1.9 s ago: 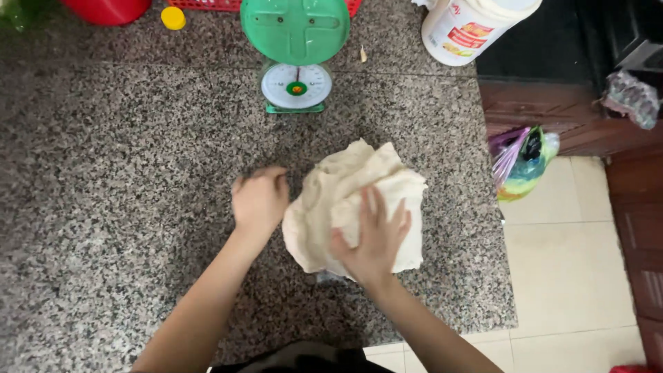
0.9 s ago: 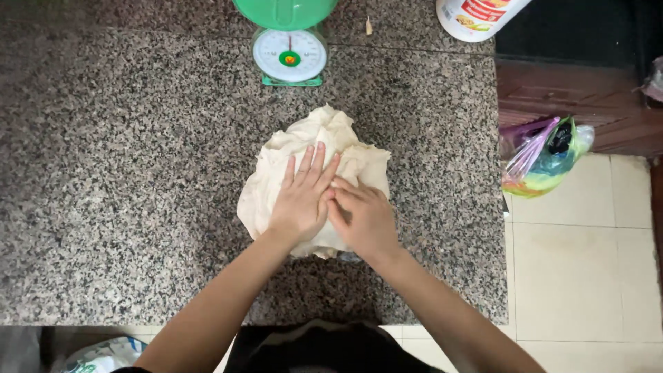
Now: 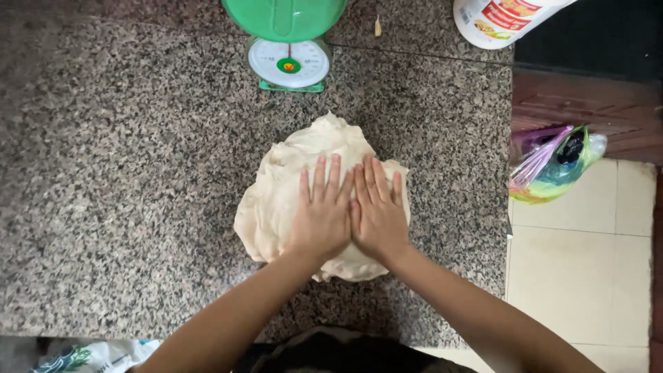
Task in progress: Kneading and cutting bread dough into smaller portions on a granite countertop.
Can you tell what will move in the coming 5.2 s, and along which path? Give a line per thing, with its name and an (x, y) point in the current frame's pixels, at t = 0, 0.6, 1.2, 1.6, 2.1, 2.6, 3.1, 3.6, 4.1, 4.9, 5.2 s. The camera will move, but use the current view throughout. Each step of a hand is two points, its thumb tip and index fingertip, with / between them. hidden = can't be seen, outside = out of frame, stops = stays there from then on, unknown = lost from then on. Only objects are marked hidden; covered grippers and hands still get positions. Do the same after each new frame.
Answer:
large mass of white bread dough: (321, 199) (332, 197) (321, 196) (332, 194) (332, 206) (321, 167) stops
left hand: (353, 201)/(350, 165) (378, 195)/(373, 158) (290, 199)/(291, 170) (272, 198)/(254, 168) (240, 213)/(223, 180) (191, 186)/(169, 164) (122, 193)/(105, 180) outside outside outside outside
right hand: (355, 199)/(363, 163) (376, 191)/(380, 155) (313, 194)/(317, 163) (272, 199)/(265, 164) (237, 211)/(234, 171) (244, 162)/(239, 132) (196, 252)/(202, 231) outside (94, 131)/(112, 124) (157, 155)/(159, 144) (160, 159)/(162, 148)

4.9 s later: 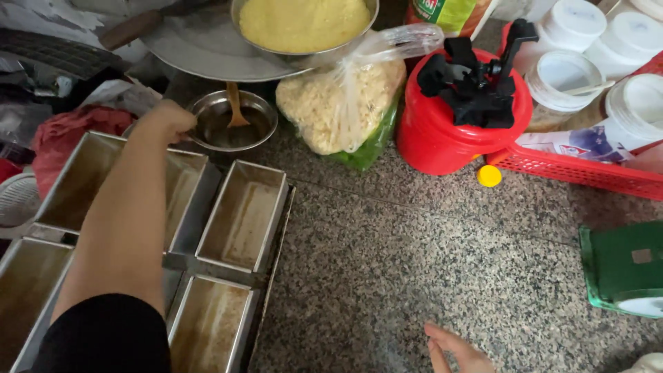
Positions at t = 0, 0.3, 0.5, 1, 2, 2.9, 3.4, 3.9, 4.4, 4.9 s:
small steel oil bowl with pastry brush: (232, 120) (228, 124) (232, 123) (295, 146) (482, 203) (466, 201) stops
left hand: (194, 125)/(190, 127) (189, 126)/(188, 129) (194, 124)/(197, 117) (257, 140)/(262, 133) (454, 219)/(447, 212) (495, 334)/(530, 325) outside outside outside (524, 250)/(503, 206)
right hand: (433, 341)/(430, 327) (424, 341)/(422, 327) (416, 335)/(417, 323) (417, 347)/(413, 331) (501, 219)/(537, 189) outside outside outside outside outside

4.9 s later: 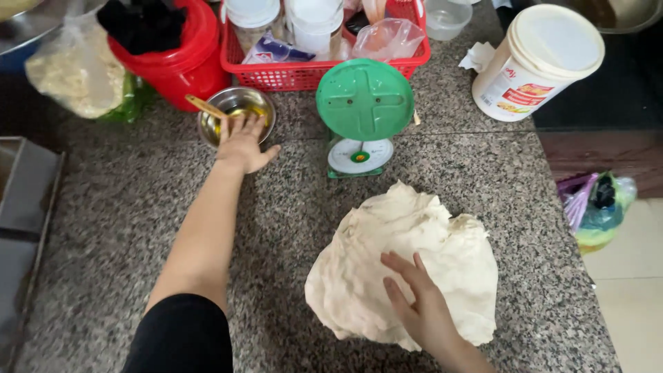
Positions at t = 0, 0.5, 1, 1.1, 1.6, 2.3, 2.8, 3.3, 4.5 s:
left hand: (279, 150)/(262, 119) (280, 140)/(266, 127) (325, 188)/(346, 187) (369, 229)/(384, 217) (392, 286)/(427, 278) (374, 322)/(439, 339) (378, 329)/(450, 355) (380, 306)/(416, 297) (411, 249)/(405, 220)
right hand: (388, 283)/(382, 260) (383, 279)/(377, 261) (420, 252)/(399, 237) (445, 243)/(413, 225) (494, 274)/(444, 256) (428, 353)/(422, 323) (436, 351)/(422, 341) (432, 352)/(415, 312) (410, 248)/(411, 220)

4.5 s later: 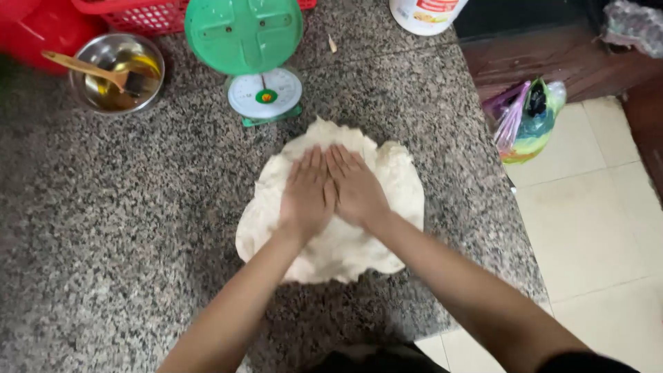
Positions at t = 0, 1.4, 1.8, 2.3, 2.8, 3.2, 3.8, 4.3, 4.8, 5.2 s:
large mass of white bread dough: (331, 205) (333, 201) (336, 202) (341, 186) (336, 187) (341, 190) (332, 191) (337, 187) (339, 201) (329, 196)
left hand: (329, 181)/(321, 152) (404, 172)/(385, 138) (407, 182)/(389, 152) (412, 215)/(388, 179) (395, 192)/(380, 170) (331, 215)/(324, 184) (322, 210)/(309, 178) (274, 220)/(258, 189) (257, 217)/(238, 189) (284, 180)/(266, 147)
right hand: (329, 180)/(329, 151) (393, 175)/(391, 138) (396, 188)/(399, 154) (400, 208)/(399, 176) (389, 196)/(384, 167) (323, 212)/(331, 179) (316, 206)/(317, 174) (268, 218)/(266, 186) (255, 217)/(256, 190) (271, 172)/(267, 142)

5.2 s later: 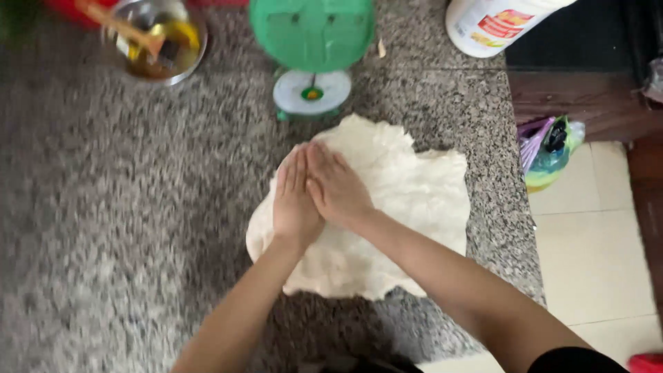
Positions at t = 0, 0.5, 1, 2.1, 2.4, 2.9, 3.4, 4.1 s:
large mass of white bread dough: (358, 211) (370, 207) (370, 212) (356, 208) (373, 190) (371, 202) (369, 186) (366, 190)
left hand: (319, 189)/(307, 151) (323, 170)/(308, 138) (388, 162)/(394, 128) (443, 172)/(434, 142) (416, 174)/(407, 147) (381, 202)/(384, 161) (417, 223)/(410, 190) (380, 222)/(368, 189)
right hand: (310, 180)/(311, 146) (313, 165)/(310, 138) (390, 151)/(402, 123) (442, 170)/(458, 143) (423, 173)/(438, 149) (390, 201)/(399, 170) (412, 212)/(421, 179) (383, 212)/(396, 179)

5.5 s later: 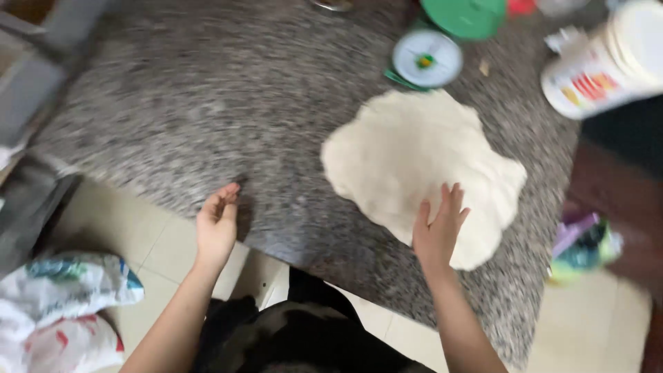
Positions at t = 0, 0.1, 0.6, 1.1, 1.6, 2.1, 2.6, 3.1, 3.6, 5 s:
beige plastic basket of tools: hidden hidden (95, 134) (95, 134) (36, 131) (29, 145) (6, 171) (4, 150) (56, 153) hidden
left hand: (234, 205)/(239, 190) (204, 215)/(210, 201) outside outside outside outside outside outside (39, 305)/(48, 291) outside
right hand: (421, 204)/(440, 188) (380, 205)/(392, 187) (91, 325)/(88, 312) (74, 290)/(71, 282) (23, 193)/(26, 177) (31, 215)/(35, 200) (26, 253)/(31, 240) (51, 209)/(53, 196) (120, 279)/(125, 252) outside

